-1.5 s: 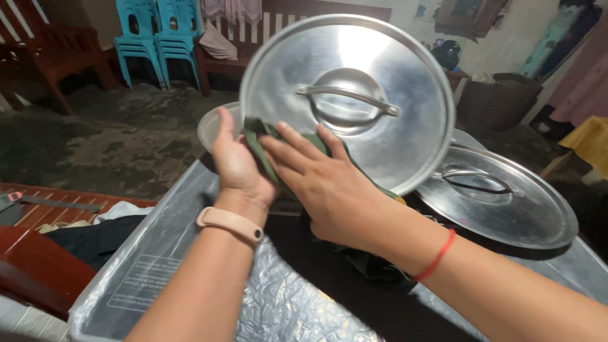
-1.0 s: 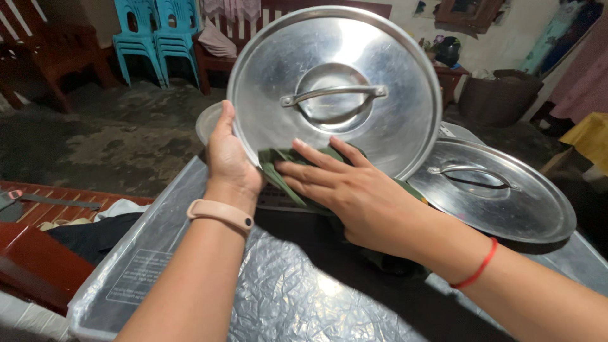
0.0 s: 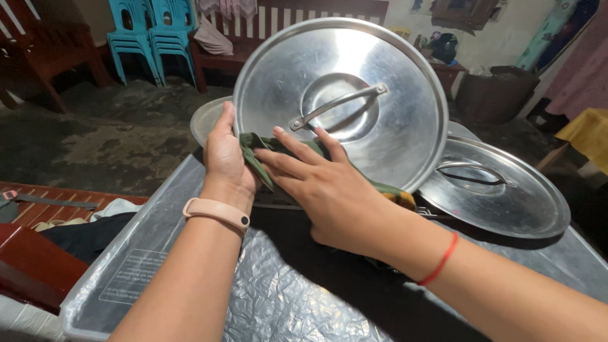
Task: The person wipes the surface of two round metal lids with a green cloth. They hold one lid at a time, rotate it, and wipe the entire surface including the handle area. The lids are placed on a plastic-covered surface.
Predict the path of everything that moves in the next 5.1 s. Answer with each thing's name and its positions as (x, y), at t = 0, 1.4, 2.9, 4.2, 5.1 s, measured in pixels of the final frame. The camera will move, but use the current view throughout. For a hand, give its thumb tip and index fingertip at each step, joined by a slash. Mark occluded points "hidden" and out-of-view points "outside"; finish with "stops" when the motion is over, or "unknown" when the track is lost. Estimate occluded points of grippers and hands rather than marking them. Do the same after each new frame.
shiny round steel lid: (340, 107) (352, 125) (309, 95) (340, 109) (334, 105)
green cloth with yellow print: (299, 163) (300, 189) (354, 196) (361, 176) (348, 155)
left hand: (226, 105)/(255, 100) (243, 109)/(267, 104) (206, 105)/(235, 99) (340, 118)/(335, 97) (405, 166)/(395, 118)
right hand: (323, 218)/(271, 172) (264, 114)/(275, 80) (344, 163)/(331, 136) (420, 116)/(382, 111) (427, 115)/(389, 106)

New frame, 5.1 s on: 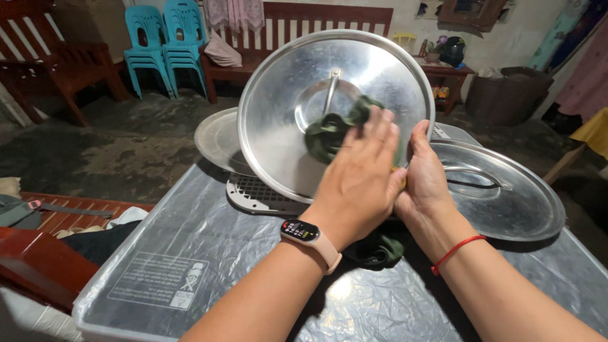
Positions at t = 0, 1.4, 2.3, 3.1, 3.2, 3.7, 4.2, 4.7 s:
shiny round steel lid: (333, 112) (346, 112) (348, 118) (351, 117) (349, 117) (350, 113) (332, 111) (332, 121)
green cloth with yellow print: (347, 161) (354, 176) (321, 189) (323, 182) (319, 185) (319, 188) (359, 162) (374, 161)
left hand: (403, 172)/(393, 125) (385, 175)/(387, 135) (338, 140)/(316, 104) (350, 177)/(332, 127) (334, 166)/(321, 116) (358, 198)/(342, 144) (397, 190)/(408, 141) (404, 174)/(421, 131)
right hand: (426, 121)/(388, 112) (433, 130)/(396, 124) (438, 126)/(408, 119) (438, 131)/(409, 123) (438, 128)/(410, 122) (442, 123)/(410, 117) (429, 122)/(391, 123) (447, 126)/(397, 121)

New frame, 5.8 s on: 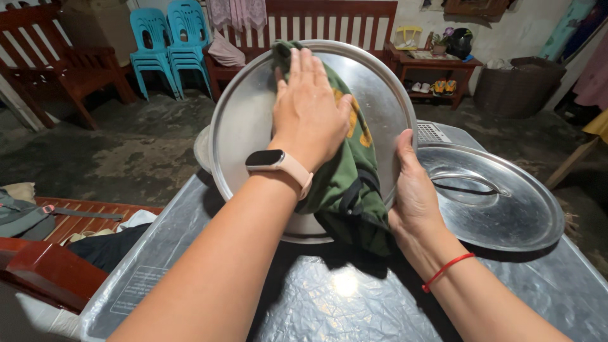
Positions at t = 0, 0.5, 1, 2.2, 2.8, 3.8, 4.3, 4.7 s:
shiny round steel lid: (313, 141) (316, 133) (340, 126) (354, 124) (359, 111) (358, 102) (363, 97) (354, 99)
green cloth with yellow print: (344, 157) (361, 179) (361, 193) (318, 208) (296, 186) (310, 189) (312, 191) (326, 189)
left hand: (347, 98)/(311, 57) (406, 154)/(409, 108) (410, 207)/(419, 170) (326, 163)/(329, 126) (291, 162)/(319, 124) (347, 173)/(321, 117) (336, 161)/(313, 114) (391, 227)/(385, 154)
right hand: (408, 129)/(371, 124) (428, 130)/(384, 116) (452, 133)/(405, 138) (450, 134)/(419, 128) (450, 119)/(420, 114) (438, 128)/(406, 119) (440, 128)/(412, 117) (430, 135)/(402, 131)

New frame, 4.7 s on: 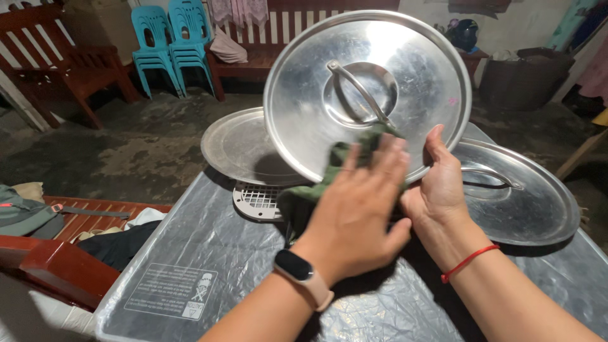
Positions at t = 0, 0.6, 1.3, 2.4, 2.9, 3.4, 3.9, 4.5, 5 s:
shiny round steel lid: (363, 95) (379, 97) (359, 94) (356, 88) (365, 88) (365, 90) (367, 92) (364, 97) (385, 76)
green cloth with yellow print: (337, 185) (331, 189) (326, 180) (320, 183) (335, 185) (311, 183) (315, 191) (338, 179) (329, 186)
left hand: (404, 223)/(398, 150) (338, 184)/(366, 150) (348, 171)/(368, 132) (338, 152)/(318, 96) (405, 225)/(407, 154) (323, 162)/(304, 101) (304, 182)/(320, 115) (347, 166)/(364, 126) (311, 183)/(335, 124)
right hand: (441, 130)/(412, 126) (457, 127)/(428, 116) (386, 155)/(386, 130) (411, 127)/(391, 129) (416, 127)/(398, 131) (420, 131)/(407, 124) (425, 129)/(410, 126) (400, 144)/(385, 114) (449, 117)/(420, 111)

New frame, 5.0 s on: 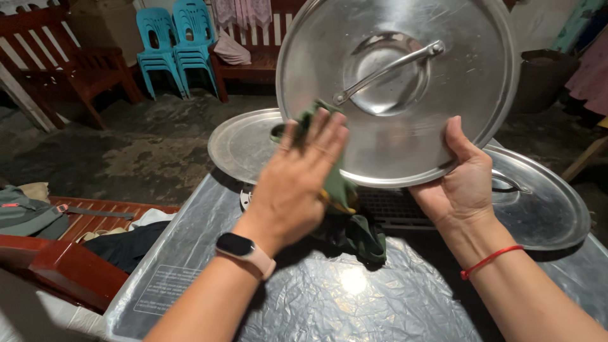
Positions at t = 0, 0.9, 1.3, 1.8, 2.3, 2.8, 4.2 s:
shiny round steel lid: (391, 76) (387, 82) (386, 85) (392, 87) (389, 86) (408, 98) (511, 217)
green cloth with yellow print: (334, 185) (357, 184) (386, 188) (338, 199) (333, 191) (365, 200) (432, 219)
left hand: (316, 182)/(341, 123) (350, 189)/(361, 122) (410, 224)/(423, 164) (316, 174)/(315, 130) (316, 157)/(306, 103) (355, 173)/(364, 153) (432, 198)/(452, 145)
right hand: (456, 117)/(426, 110) (448, 122)/(416, 114) (451, 126)/(425, 127) (452, 121)/(425, 112) (449, 121)/(420, 113) (475, 118)/(449, 107) (597, 238)/outside

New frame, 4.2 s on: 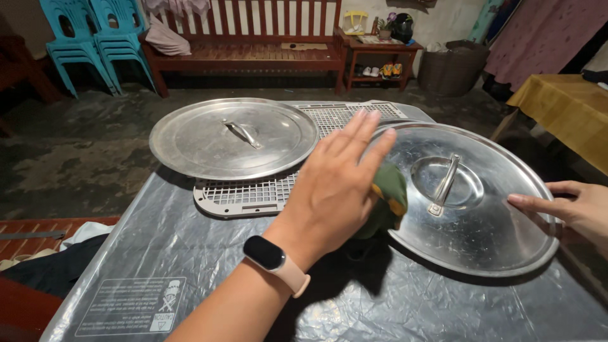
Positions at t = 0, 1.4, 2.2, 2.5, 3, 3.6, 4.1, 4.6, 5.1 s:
shiny round steel lid: (450, 190) (428, 195) stops
green cloth with yellow print: (380, 199) (320, 168) (215, 126) (215, 90) (248, 166) (233, 196) (228, 183) (217, 133) (226, 68)
dull round metal lid: (236, 136) (224, 141) (264, 91) (285, 86) (273, 103) (267, 101) (276, 104) (285, 115) (283, 122)
left hand: (379, 179)/(392, 125) (155, 159)/(161, 165) (144, 131)/(166, 118) (162, 134)/(184, 121) (156, 134)/(178, 128) (150, 143)/(171, 134) (154, 138)/(180, 129) (165, 137)/(192, 126) (160, 133)/(186, 123)
right hand: (518, 200)/(539, 202) (331, 129)/(317, 121) (194, 181)/(182, 139) (184, 133)/(181, 105) (254, 217)/(241, 200) (233, 165)/(224, 142) (232, 193)/(199, 166) (210, 138)/(186, 111) (217, 65)/(246, 16)

